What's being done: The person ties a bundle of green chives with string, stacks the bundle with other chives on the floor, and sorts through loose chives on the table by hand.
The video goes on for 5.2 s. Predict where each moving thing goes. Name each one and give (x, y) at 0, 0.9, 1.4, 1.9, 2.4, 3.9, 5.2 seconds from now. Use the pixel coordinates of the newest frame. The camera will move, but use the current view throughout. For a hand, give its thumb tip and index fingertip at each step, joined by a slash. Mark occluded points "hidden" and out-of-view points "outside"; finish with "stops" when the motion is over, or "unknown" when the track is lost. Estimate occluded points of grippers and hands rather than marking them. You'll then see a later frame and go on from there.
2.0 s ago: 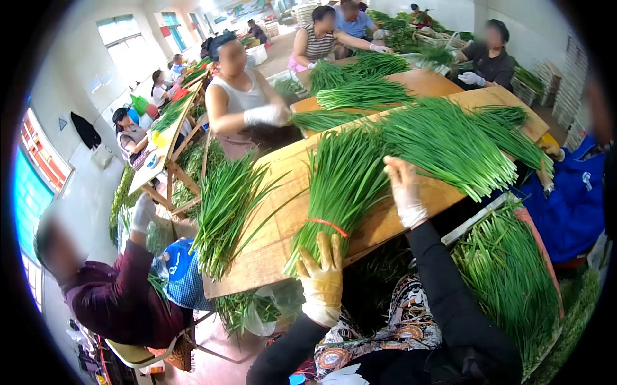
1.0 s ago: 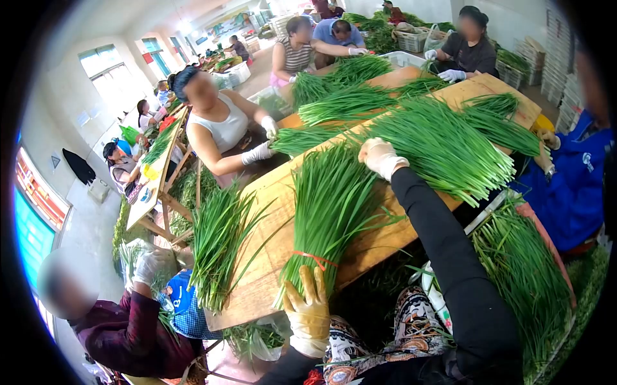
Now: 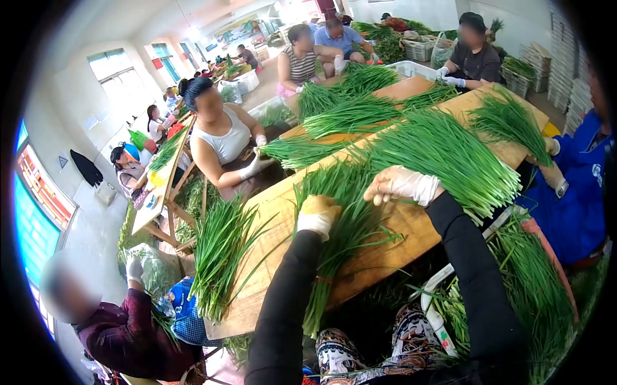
chive bundle tied with red string: (339, 229) (323, 238) (311, 238) (323, 246) (346, 233) (319, 259) (335, 248)
left hand: (340, 207)/(327, 202) (309, 218)/(288, 203) (306, 315)/(274, 270) (254, 266)/(256, 250) (318, 291)/(270, 245) (311, 273)/(291, 261) (302, 266)/(293, 258)
right hand: (376, 194)/(374, 203) (360, 171)/(361, 164) (337, 219)/(309, 215) (376, 227)/(352, 195) (307, 250)/(304, 229) (280, 264)/(281, 265) (291, 289)/(295, 293)

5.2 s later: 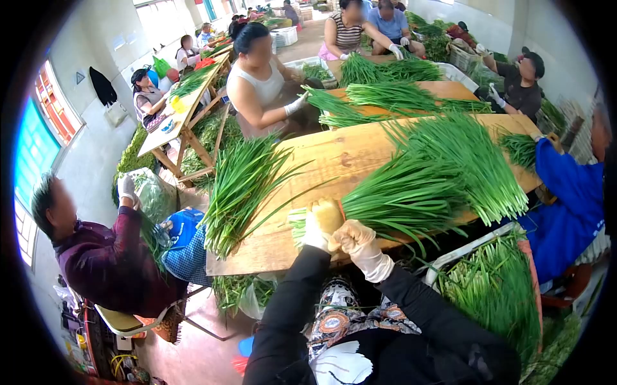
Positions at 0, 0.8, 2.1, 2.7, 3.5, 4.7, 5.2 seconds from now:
chive bundle tied with red string: (381, 202) (380, 194) (376, 206) (378, 205) (210, 301) (194, 363) (195, 332)
left hand: (336, 214)/(328, 205) (338, 228)/(320, 177) (351, 241)/(328, 195) (321, 290)/(321, 277) (216, 383)/(175, 335) outside outside/(161, 377)
right hand: (338, 230)/(337, 236) (359, 220)/(348, 175) (350, 201)/(349, 211) (372, 234)/(349, 184) (191, 329)/(183, 309) (215, 336)/(203, 326) outside/(167, 356)

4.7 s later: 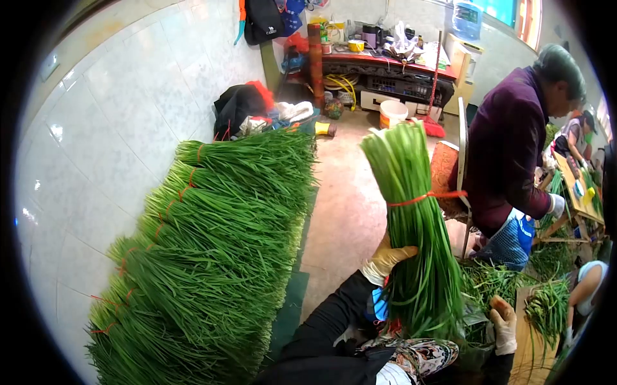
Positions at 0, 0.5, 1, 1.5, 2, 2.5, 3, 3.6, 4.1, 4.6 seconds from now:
chive bundle tied with red string: (416, 231) (499, 290) (503, 289) (366, 217) (220, 161) (231, 164) (231, 164) (231, 164) (231, 164) hidden
left hand: (416, 249)/(414, 228) (472, 317)/(491, 256) (487, 325)/(496, 283) (352, 235)/(356, 216) (201, 167)/(181, 185) (251, 200)/(247, 194) (414, 304)/(415, 301) (383, 323)/(376, 321) (410, 293)/(407, 290) (403, 296)/(403, 290)
right hand: (490, 311)/(497, 295) (495, 329)/(509, 273) (499, 308)/(514, 283) (416, 327)/(429, 284) (454, 308)/(467, 281) (467, 336)/(472, 321) (499, 376)/(503, 368) outside (449, 348)/(449, 345) (449, 359)/(446, 358)

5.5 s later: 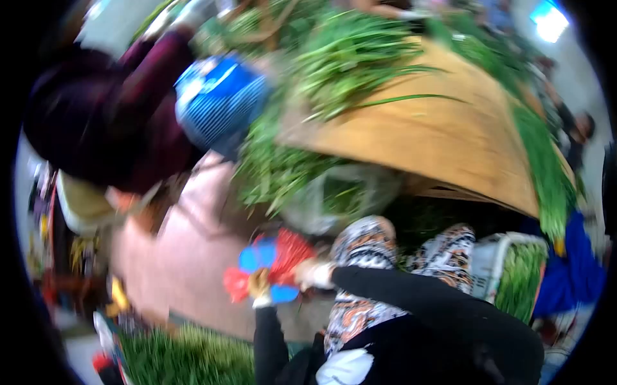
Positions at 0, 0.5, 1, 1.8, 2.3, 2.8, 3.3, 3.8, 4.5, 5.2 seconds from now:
single red string: hidden (266, 292) (274, 267) (421, 138) (418, 135) (442, 144) (451, 154) (447, 155) (286, 240) hidden
left hand: (257, 285)/(256, 285) (269, 293)/(263, 288) (258, 293)/(255, 286) (265, 305)/(253, 283) (361, 238)/(348, 202) (436, 174)/(434, 130) (436, 166)/(434, 129) (409, 143)/(404, 139) (255, 273)/(255, 273) (251, 297)/(247, 299)
right hand: (299, 301)/(296, 295) (261, 285)/(265, 288) (260, 283)/(253, 282) (452, 137)/(452, 135) (443, 157)/(456, 126) (442, 170)/(456, 137) (448, 177)/(460, 148) (467, 197)/(471, 170) (477, 205)/(491, 177) (479, 211)/(496, 176)

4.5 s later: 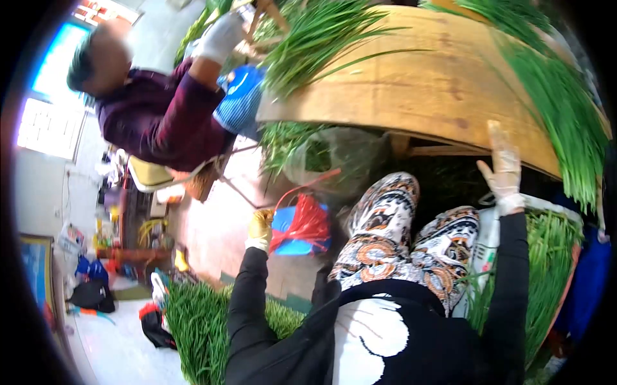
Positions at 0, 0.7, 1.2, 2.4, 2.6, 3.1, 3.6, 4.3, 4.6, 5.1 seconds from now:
small bunch of trimmed chives: hidden (379, 54) (379, 54) (507, 92) (554, 119) (542, 122) hidden hidden hidden hidden
large bunch of loose chives: hidden hidden hidden (531, 323) (531, 323) (496, 332) (494, 342) (491, 347) (487, 343) (487, 336)
left hand: (267, 213)/(267, 213) (285, 248)/(282, 250) (297, 223)/(280, 208) (494, 151)/(493, 135) (543, 176)/(543, 174) (539, 155)/(533, 157) (521, 304)/(535, 307) (471, 373)/(464, 371) (463, 374)/(460, 372) (456, 379)/(446, 378)
right hand: (473, 164)/(481, 130) (476, 172)/(485, 128) (480, 180)/(489, 140) (535, 288)/(538, 270) (546, 338)/(551, 330) outside outside outside outside outside

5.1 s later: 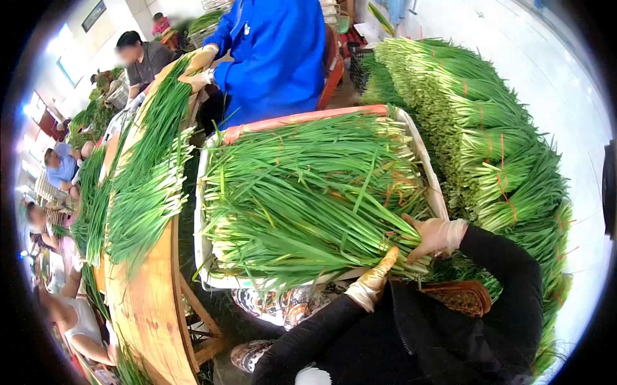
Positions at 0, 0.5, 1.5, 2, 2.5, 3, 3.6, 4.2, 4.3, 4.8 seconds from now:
large bunch of loose chives: (333, 231) (340, 224) (344, 83) hidden outside outside outside outside stops
handful of loose chives: hidden hidden hidden hidden hidden hidden hidden (138, 369) (134, 359) (79, 284)
left hand: (388, 252)/(397, 251) (392, 245)/(400, 236) (479, 291)/(439, 210) unknown
right hand: (406, 262)/(407, 221) (417, 246)/(413, 245) (496, 196)/(484, 142) unknown

